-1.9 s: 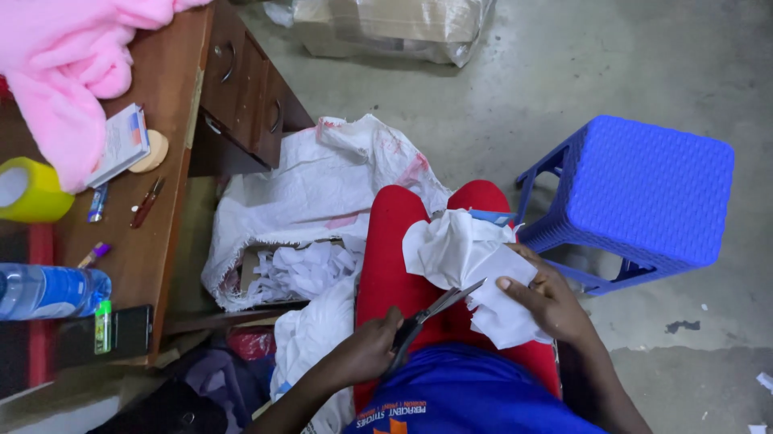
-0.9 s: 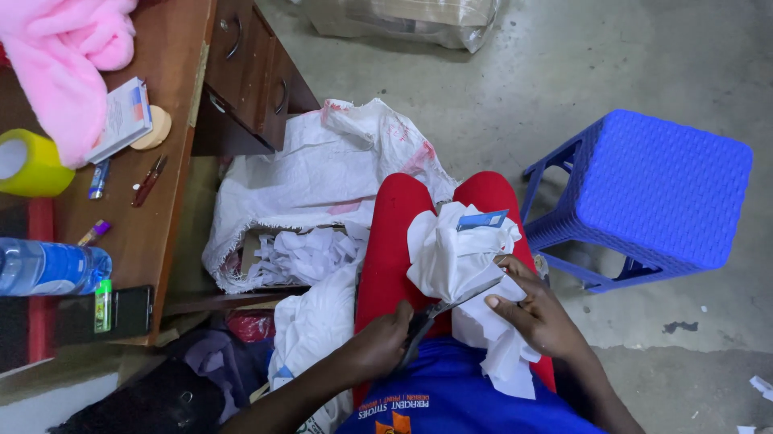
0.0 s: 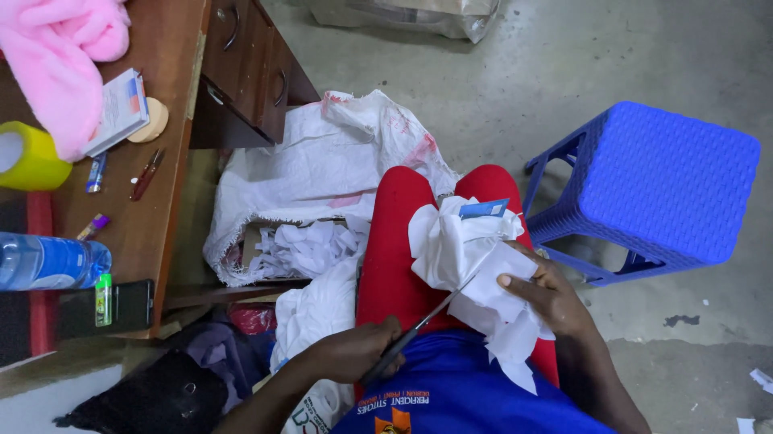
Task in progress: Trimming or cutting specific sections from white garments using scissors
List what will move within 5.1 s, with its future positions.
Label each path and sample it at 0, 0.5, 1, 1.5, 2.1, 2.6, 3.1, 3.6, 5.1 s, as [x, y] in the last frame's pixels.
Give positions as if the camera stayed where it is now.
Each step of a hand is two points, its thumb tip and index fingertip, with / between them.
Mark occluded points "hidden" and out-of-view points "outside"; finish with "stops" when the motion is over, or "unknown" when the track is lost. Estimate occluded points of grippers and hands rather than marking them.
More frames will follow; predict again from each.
large black-handled scissors: [425, 321] [435, 315] [443, 312] [449, 303] [426, 251] [411, 227] [407, 240] [415, 229] [376, 217]
white backing fabric scrap: [499, 307] [499, 312] [498, 321] [493, 334] [499, 259] [440, 276] [469, 273] [484, 237] [458, 324]
left hand: [399, 337]/[394, 356] [415, 357]/[409, 344] [425, 353]/[418, 337] [433, 345]/[429, 313] [441, 295]/[432, 267] [431, 257]/[435, 260] [420, 267]/[415, 264] [453, 250]/[433, 249] [387, 242]/[372, 232]
right hand: [499, 279]/[488, 248] [494, 284]/[483, 264] [489, 292]/[475, 276] [475, 307]/[460, 295] [557, 229]/[558, 232] [456, 260]/[454, 246] [508, 236]/[529, 238] [473, 239]/[484, 226] [462, 322]/[455, 309]

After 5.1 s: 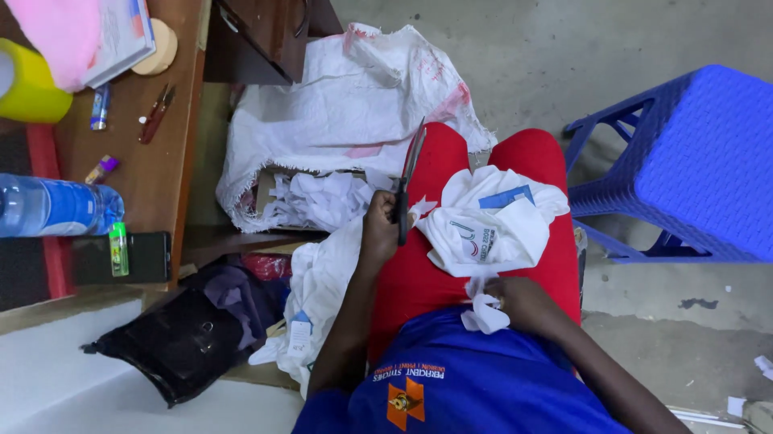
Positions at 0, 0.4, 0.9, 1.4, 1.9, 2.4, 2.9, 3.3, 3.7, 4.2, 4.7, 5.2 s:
large black-handled scissors: [403, 187] [437, 213] [460, 214] [376, 179] [315, 161] [329, 150] [317, 169] [302, 140] [135, 154] [115, 200] [119, 180] [138, 202]
white garment with logo and blue tag: [493, 222] [493, 222] [493, 222] [493, 222] [493, 222] [493, 222] [493, 222] [493, 222] [503, 205] [489, 217] stops
white backing fabric scrap: [483, 309] [478, 304] [545, 273] [451, 216] [356, 204] hidden hidden hidden hidden hidden hidden hidden
left hand: [414, 214]/[397, 202] [442, 251]/[429, 230] [476, 242]/[464, 231] [436, 218]/[414, 200] [369, 194]/[360, 185] [347, 175]/[341, 177] [338, 182]/[326, 183] [315, 180]/[301, 161] [201, 205]/[153, 199] [160, 211]/[139, 225] [192, 187]/[180, 194] [471, 232]/[476, 213]
right hand: [489, 307]/[481, 291] [478, 293]/[484, 295] [489, 258]/[494, 254] [425, 182]/[433, 184] [352, 203]/[354, 168] [371, 176]/[373, 169] [376, 170]/[375, 168] [387, 173]/[388, 173] [427, 192]/[429, 193] [458, 211]/[460, 195] [507, 226]/[501, 212] [503, 256]/[513, 237]

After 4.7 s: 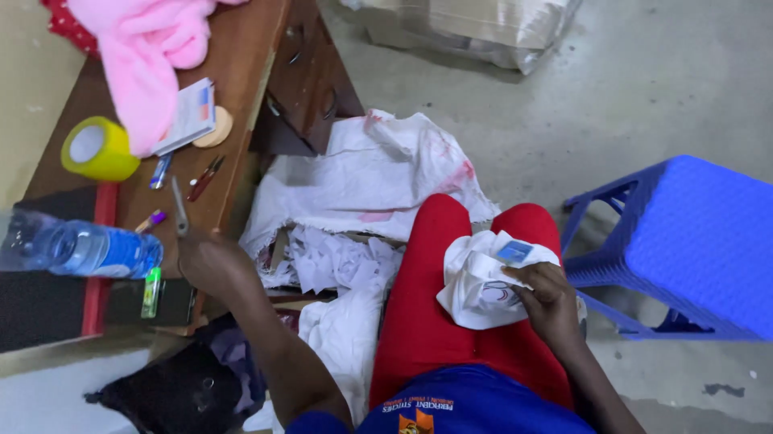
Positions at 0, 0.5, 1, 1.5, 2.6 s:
large black-handled scissors: [182, 224] [198, 243] stops
left hand: [232, 235]/[220, 241] [477, 287]/[481, 270] [467, 307]/[463, 301] [464, 279]/[453, 283] [508, 331]/[507, 322]
right hand: [510, 286]/[504, 272] [508, 315]/[517, 297] [532, 285]/[534, 272] [516, 324]/[522, 303] [511, 325]/[506, 307]

